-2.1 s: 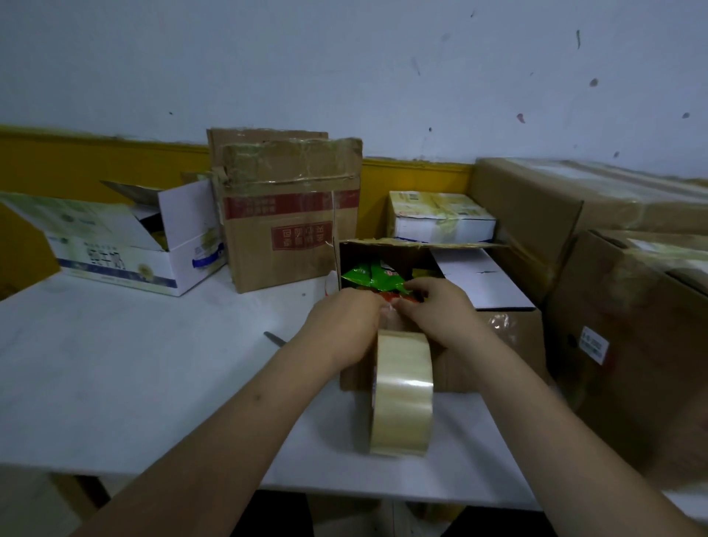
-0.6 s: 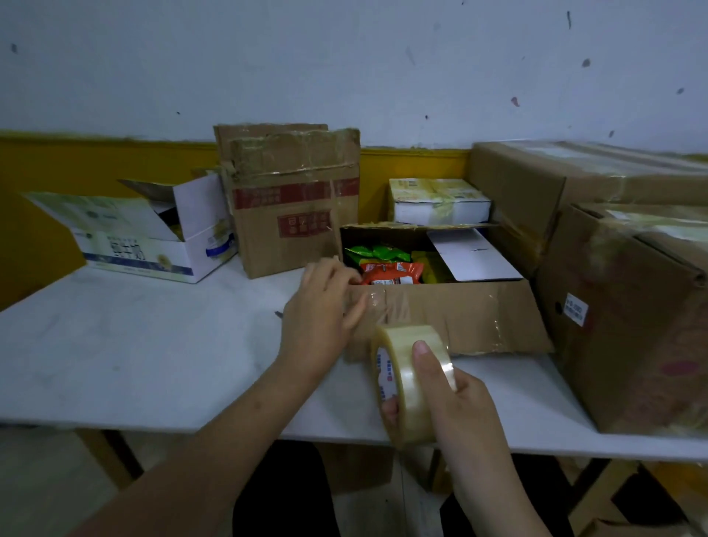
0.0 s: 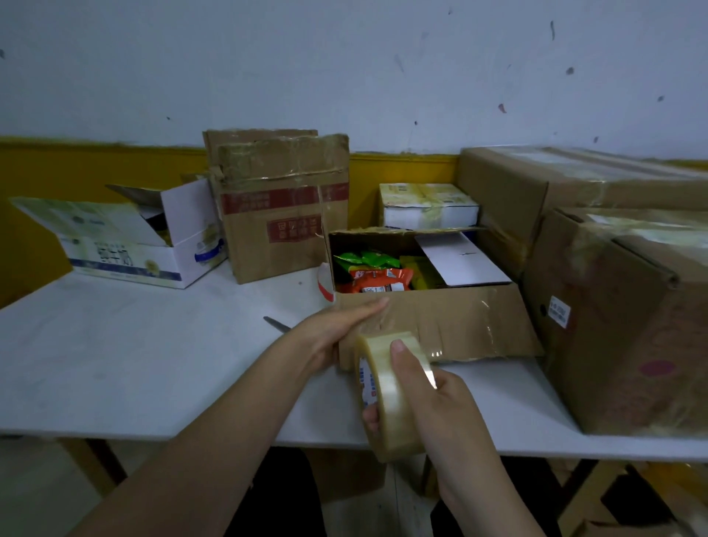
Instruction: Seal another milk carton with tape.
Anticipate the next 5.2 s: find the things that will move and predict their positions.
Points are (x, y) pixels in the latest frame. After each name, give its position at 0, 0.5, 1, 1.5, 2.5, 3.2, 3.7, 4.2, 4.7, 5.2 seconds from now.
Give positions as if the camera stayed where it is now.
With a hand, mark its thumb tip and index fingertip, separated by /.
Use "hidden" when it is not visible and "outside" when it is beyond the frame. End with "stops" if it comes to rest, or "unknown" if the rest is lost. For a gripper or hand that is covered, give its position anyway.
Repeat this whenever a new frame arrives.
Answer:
white milk carton with red stripe: (423, 297) (426, 281) (422, 271) (430, 275) (421, 272) (426, 273) (430, 275) (434, 277) (426, 275) (417, 270)
roll of clear packing tape: (395, 395) (409, 398) (401, 359) (396, 363) (402, 323) (404, 323) (389, 331) (390, 329) (380, 319) (376, 326)
left hand: (389, 304)/(388, 312) (397, 290)/(383, 293) (380, 272)/(386, 276) (376, 267)/(374, 268) (358, 277)/(364, 270) (377, 259)/(389, 252) (370, 236)/(383, 243) (374, 273)/(398, 268) (387, 231)/(374, 252) (368, 223)/(358, 203)
right hand: (395, 337)/(369, 381) (417, 340)/(389, 388) (402, 341)/(384, 363) (402, 330)/(381, 363) (421, 288)/(389, 307) (426, 273)/(390, 308) (391, 281)/(375, 317) (392, 272)/(390, 295) (385, 284)/(371, 312) (369, 311)/(358, 319)

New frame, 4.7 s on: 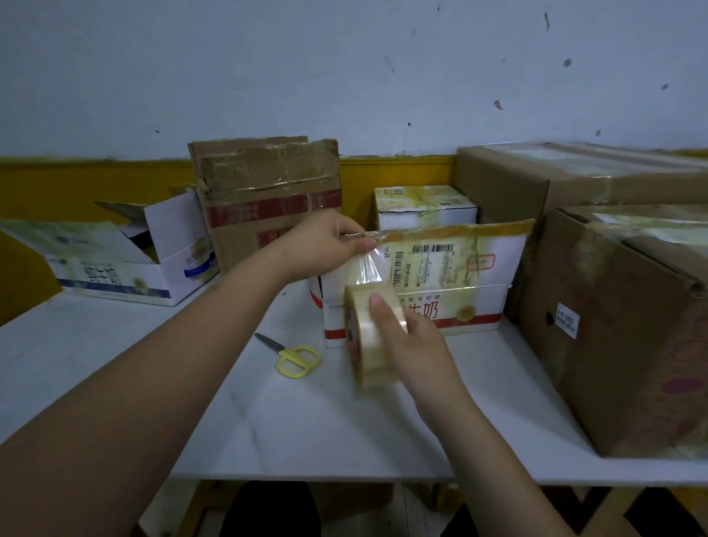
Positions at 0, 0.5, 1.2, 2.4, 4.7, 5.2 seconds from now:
white milk carton with red stripe: (418, 288) (413, 282) (411, 288) (399, 286) stops
roll of clear packing tape: (374, 334) (370, 341) (364, 344) (366, 340) (381, 361) (386, 365)
yellow-handled scissors: (288, 355) (288, 355) (288, 355) (267, 362) hidden (394, 283)
left hand: (377, 240)/(363, 264) (358, 231)/(347, 210) (376, 283)/(387, 258) (208, 311)/(224, 301) (377, 294)/(372, 303) (380, 295)/(372, 307)
right hand: (375, 298)/(361, 329) (358, 328)/(349, 336) (356, 299)/(339, 324) (284, 364)/(291, 369) unknown

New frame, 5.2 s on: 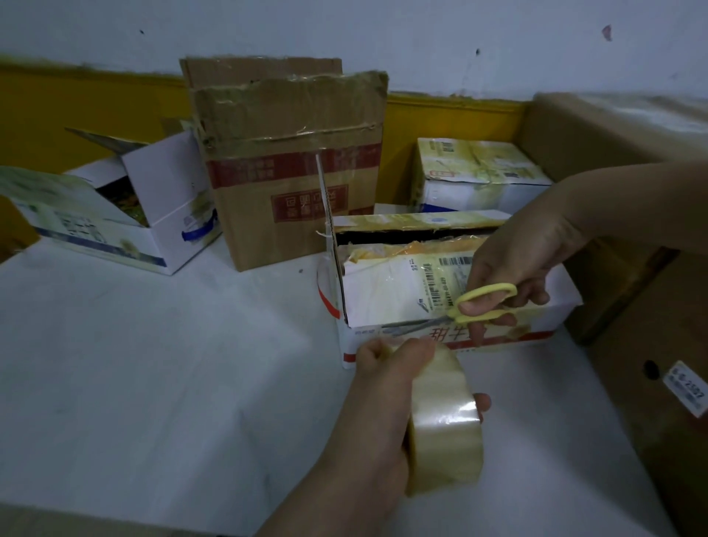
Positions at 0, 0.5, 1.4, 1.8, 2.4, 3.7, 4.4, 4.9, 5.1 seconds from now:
roll of clear packing tape: (437, 416) (436, 417) (363, 438) (338, 433) outside outside stops
yellow-handled scissors: (460, 312) (455, 314) (461, 419) (444, 459) stops
left hand: (446, 338)/(427, 339) (443, 339)/(427, 336) (370, 393)/(361, 366) (355, 398)/(347, 366) (37, 525)/(17, 422) (44, 455)/(22, 446) (349, 295)/(320, 266) (326, 277)/(348, 282) (322, 271)/(349, 286)
right hand: (464, 323)/(478, 343) (454, 331)/(478, 333) (461, 445)/(471, 384) (327, 359)/(343, 368) (130, 351)/(135, 380) (128, 459)/(117, 420) (391, 330)/(381, 294) (399, 318)/(383, 283) (418, 262)/(409, 255)

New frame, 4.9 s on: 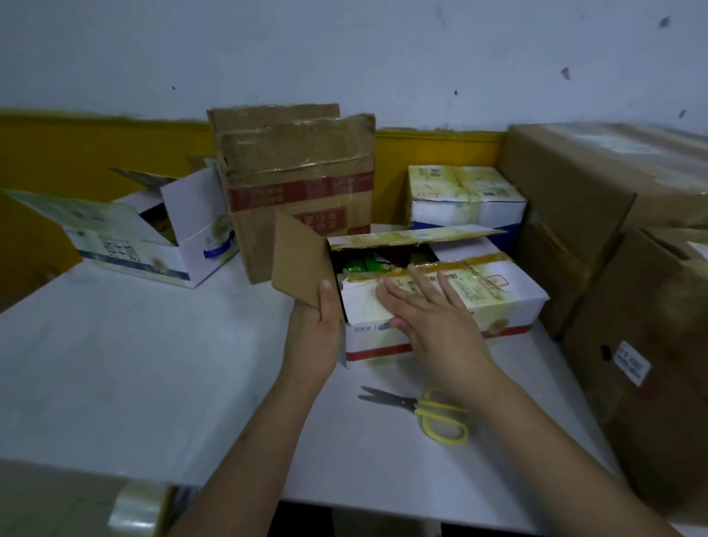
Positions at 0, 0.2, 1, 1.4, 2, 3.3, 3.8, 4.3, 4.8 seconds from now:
white milk carton with red stripe: (431, 293) (427, 298) (419, 316) (431, 329) (425, 305) (418, 314) (413, 313) (400, 311) (400, 311)
roll of clear packing tape: (144, 512) (144, 512) hidden hidden hidden hidden hidden outside outside
left hand: (325, 279)/(344, 284) (322, 274)/(345, 287) (290, 241)/(329, 265) (336, 302)/(345, 278) (372, 321)/(377, 261) (351, 282)/(359, 271) (344, 285)/(350, 269) (116, 437)/(125, 465) (136, 493)/(158, 492)
right hand: (387, 313)/(374, 285) (401, 265)/(396, 262) (402, 258)/(410, 154) (412, 284)/(400, 240) (407, 249)/(411, 180) (438, 258)/(451, 245) (436, 258)/(440, 240) (189, 382)/(172, 383) (157, 408)/(133, 411)

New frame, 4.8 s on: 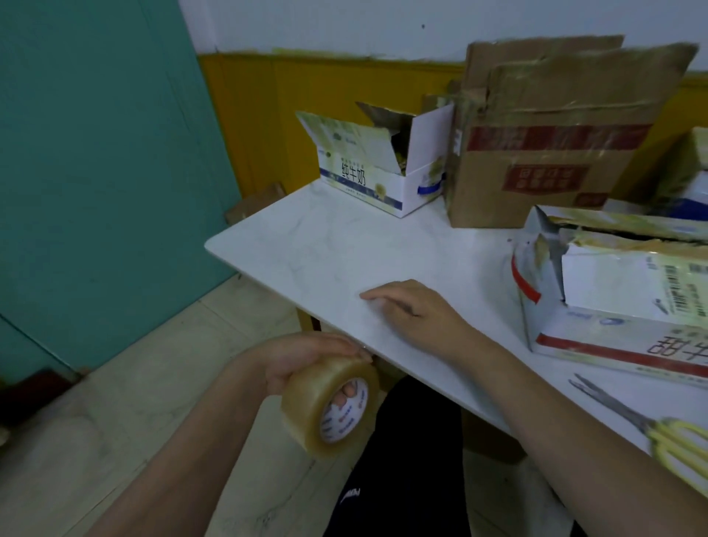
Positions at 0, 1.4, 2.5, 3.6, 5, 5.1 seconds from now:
white milk carton with red stripe: (625, 293) (625, 293) (637, 319) (663, 303) (636, 276) (636, 276)
roll of clear packing tape: (331, 404) (685, 233) outside (469, 252) stops
yellow-handled scissors: (653, 431) (653, 431) (653, 431) (653, 431) (688, 417) (659, 277)
left hand: (365, 352)/(371, 359) outside outside (545, 235)/(502, 242) (535, 211)/(505, 226) (535, 226)/(495, 236)
right hand: (380, 299)/(362, 295) outside outside (651, 230)/outside (690, 441)/(691, 420) (653, 299)/(663, 296)

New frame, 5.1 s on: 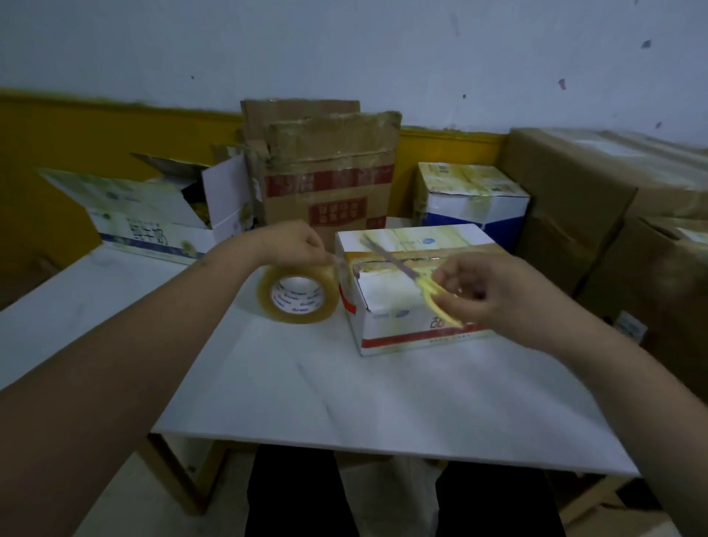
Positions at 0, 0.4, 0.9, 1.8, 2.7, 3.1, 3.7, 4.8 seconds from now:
roll of clear packing tape: (298, 291) (270, 307) (275, 314) (255, 312) (233, 315) (232, 314) (220, 327) (140, 502)
yellow-handled scissors: (423, 283) (342, 230) (351, 293) (313, 302) (311, 327) (304, 317) (320, 341) (320, 341)
left hand: (341, 256)/(314, 271) (323, 281)/(308, 300) (314, 286)/(311, 302) (298, 282)/(291, 294) (271, 275)/(275, 287) (268, 268)/(268, 284) (243, 275)/(254, 283) (169, 400)/(113, 375)
right hand: (425, 301)/(430, 296) (327, 214)/(325, 251) (331, 265)/(351, 349) (282, 274)/(302, 312) (301, 328)/(315, 354) (334, 324)/(329, 323) (317, 269)/(320, 241) (174, 380)/(188, 390)

